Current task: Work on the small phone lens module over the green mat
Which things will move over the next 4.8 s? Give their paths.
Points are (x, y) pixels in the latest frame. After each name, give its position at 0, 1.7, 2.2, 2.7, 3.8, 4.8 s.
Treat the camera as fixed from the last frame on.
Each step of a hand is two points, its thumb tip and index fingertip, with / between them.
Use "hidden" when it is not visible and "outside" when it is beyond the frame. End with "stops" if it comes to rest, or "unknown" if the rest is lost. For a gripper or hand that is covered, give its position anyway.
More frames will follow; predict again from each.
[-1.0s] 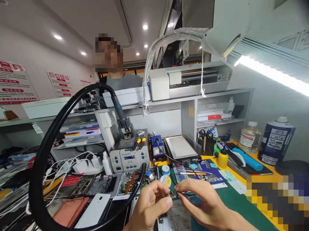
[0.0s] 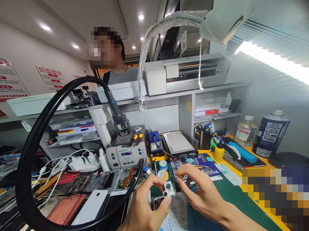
small phone camera lens module: (168, 189) hidden hidden (172, 191) stops

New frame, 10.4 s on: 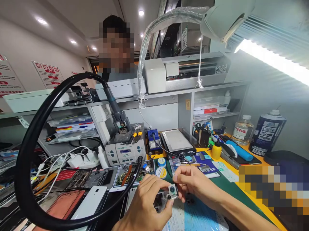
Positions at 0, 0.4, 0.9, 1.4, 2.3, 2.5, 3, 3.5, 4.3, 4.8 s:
small phone camera lens module: (172, 191) (172, 191) (172, 191) (173, 192) (173, 193) (173, 194) (172, 191) (172, 190) (170, 186) (170, 182)
left hand: (167, 198)/(172, 190) (167, 198)/(172, 192) (168, 199)/(173, 191) (167, 200)/(173, 191) (169, 201)/(174, 192) (169, 202)/(174, 193) (167, 198)/(172, 190) (167, 198)/(171, 191) (166, 195)/(169, 185) (168, 191)/(168, 182)
right hand: (173, 177)/(176, 181) (173, 181)/(176, 182) (173, 180)/(178, 181) (175, 181)/(178, 181) (173, 176)/(176, 181) (172, 175)/(177, 181) (177, 173)/(174, 178) (175, 175)/(176, 179) (177, 178)/(175, 180) (177, 185)/(177, 190)

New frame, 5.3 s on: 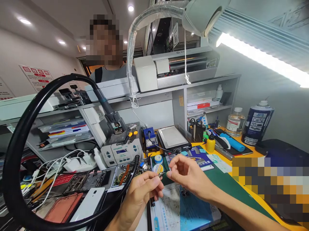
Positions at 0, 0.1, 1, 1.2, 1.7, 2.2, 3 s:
small phone camera lens module: (163, 176) (162, 177) (163, 182) (164, 182) (163, 185) (163, 184) (162, 182)
left hand: (158, 177)/(161, 181) (158, 177)/(161, 184) (159, 177)/(163, 185) stops
right hand: (167, 175)/(169, 170) (167, 176)/(166, 168) (168, 176)/(166, 180) (169, 176)/(168, 182) (168, 180)/(167, 186) stops

